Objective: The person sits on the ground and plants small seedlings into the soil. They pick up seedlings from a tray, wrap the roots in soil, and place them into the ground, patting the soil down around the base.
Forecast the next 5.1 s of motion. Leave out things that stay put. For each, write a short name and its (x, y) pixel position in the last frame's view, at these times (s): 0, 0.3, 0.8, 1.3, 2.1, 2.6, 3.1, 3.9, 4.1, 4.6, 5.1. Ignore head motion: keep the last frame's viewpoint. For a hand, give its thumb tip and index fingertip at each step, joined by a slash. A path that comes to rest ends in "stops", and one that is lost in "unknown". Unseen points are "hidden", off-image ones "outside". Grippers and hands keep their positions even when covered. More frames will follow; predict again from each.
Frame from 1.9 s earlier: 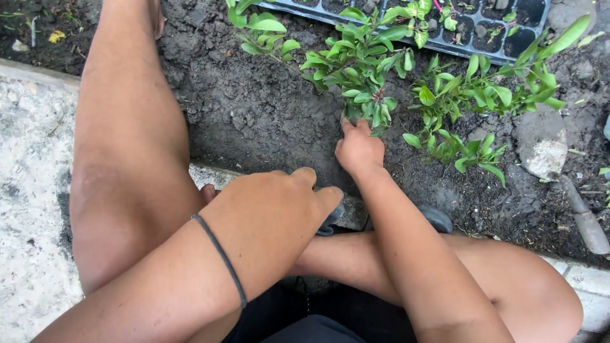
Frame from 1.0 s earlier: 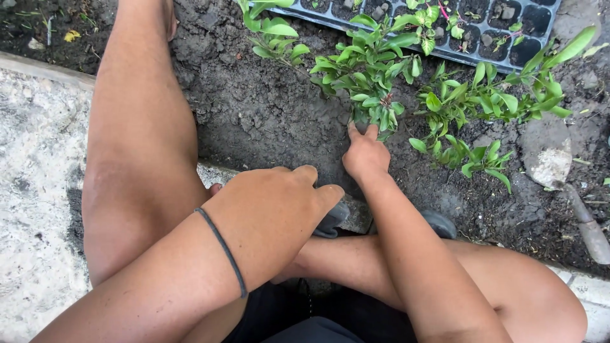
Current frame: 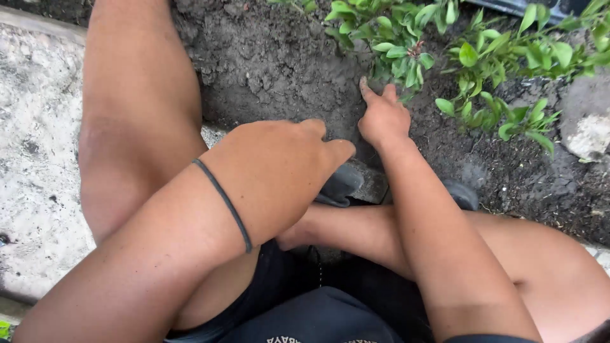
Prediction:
clump of dark wet soil: hidden hidden hidden hidden hidden hidden hidden hidden hidden (398, 94) (439, 89)
left hand: (302, 190)/(325, 163) (300, 191)/(326, 165) (294, 187)/(324, 156) (283, 193)/(320, 155) (299, 186)/(321, 155) (300, 185)/(322, 158) (300, 190)/(327, 154) (293, 194)/(322, 152) (285, 160)/(327, 135) (389, 125)/(441, 77) (438, 128)/(469, 70)
right hand: (372, 120)/(366, 87) (365, 122)/(355, 86) (370, 114)/(363, 69) (371, 108)/(361, 64) (370, 110)/(362, 78) (371, 111)/(362, 71) (365, 105)/(367, 54) (360, 103)/(361, 62) (350, 106)/(356, 84) (440, 132)/(463, 61) (449, 122)/(453, 82)

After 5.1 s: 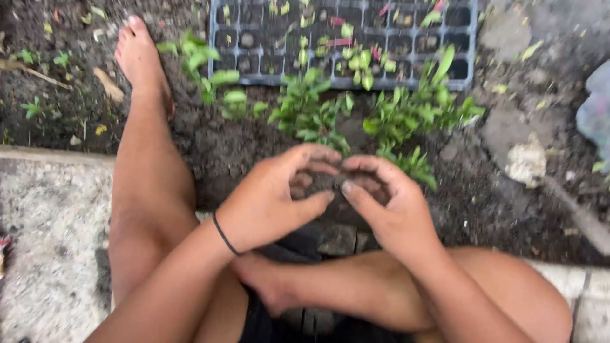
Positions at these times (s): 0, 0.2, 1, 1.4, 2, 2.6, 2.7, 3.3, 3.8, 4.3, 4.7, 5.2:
clump of dark wet soil: (329, 179) (337, 188) (333, 185) (334, 188) (307, 174) (335, 183) (335, 183) (318, 169) (334, 184) (337, 179) (349, 188) (339, 177)
left hand: (322, 207)/(336, 167) (323, 200)/(337, 169) (298, 191)/(316, 161) (317, 179)/(330, 154) (310, 184)/(321, 160) (339, 198)/(340, 163) (337, 195)/(341, 167) (320, 173)/(332, 149) (338, 197)/(346, 169) (329, 203)/(340, 154) (334, 216)/(349, 167) (347, 193)/(355, 167)
right hand: (352, 198)/(349, 171) (358, 192)/(350, 174) (370, 185)/(359, 167) (353, 200)/(357, 169) (363, 186)/(372, 162) (352, 192)/(362, 184) (351, 195)/(356, 187) (378, 195)/(378, 172) (361, 198)/(365, 175) (366, 189)/(362, 177) (360, 206)/(377, 172) (361, 201)/(363, 177)

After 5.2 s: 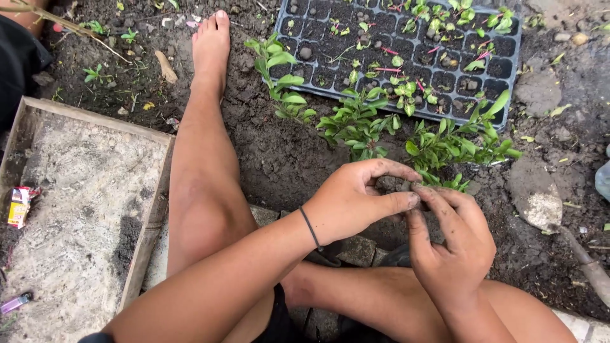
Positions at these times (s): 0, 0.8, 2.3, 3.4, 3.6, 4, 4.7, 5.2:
clump of dark wet soil: (398, 187) (408, 189) (400, 177) (386, 169) (384, 172) (391, 174) (394, 192) (388, 186)
left hand: (406, 202)/(414, 180) (387, 175)/(407, 168) (402, 181)/(398, 161) (388, 185)/(394, 158) (383, 189)/(398, 161) (395, 194)/(401, 159) (390, 207)/(405, 180) (391, 206)/(405, 175)
right hand: (415, 212)/(422, 190) (420, 207)/(431, 185) (431, 192)/(431, 173) (404, 190)/(393, 209) (394, 198)/(391, 187) (425, 180)/(407, 225) (431, 180)/(401, 206) (412, 185)/(393, 193)

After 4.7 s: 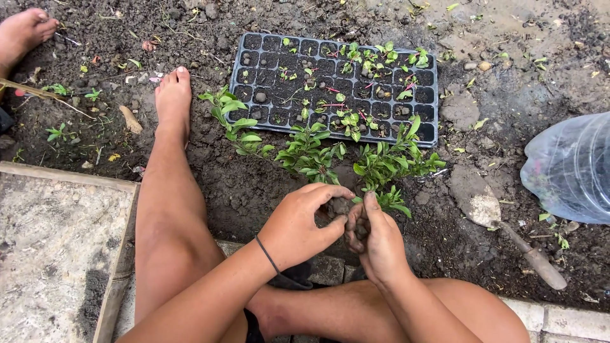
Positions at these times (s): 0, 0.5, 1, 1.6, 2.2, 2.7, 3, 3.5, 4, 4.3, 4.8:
clump of dark wet soil: (343, 209) (337, 204) (352, 231) (355, 216) (356, 215) (361, 229) (344, 209) (352, 211) (361, 213) hidden hidden
left hand: (338, 222)/(348, 196) (338, 221)/(347, 192) (343, 222)/(347, 196) (334, 188)/(351, 200) (348, 198)/(356, 211) (360, 209)/(363, 210) (335, 188)/(349, 195) (348, 185)/(367, 184) (355, 187)/(368, 195) (398, 232)/(401, 210) (343, 183)/(363, 192)
right hand: (374, 194)/(353, 221) (359, 201)/(345, 210) (367, 193)/(341, 217) (366, 229)/(351, 207) (375, 206)/(349, 200) (391, 192)/(365, 234) (363, 214)/(345, 224) (351, 214)/(358, 200) (368, 220)/(369, 193) (396, 195)/(366, 210) (370, 224)/(346, 226)

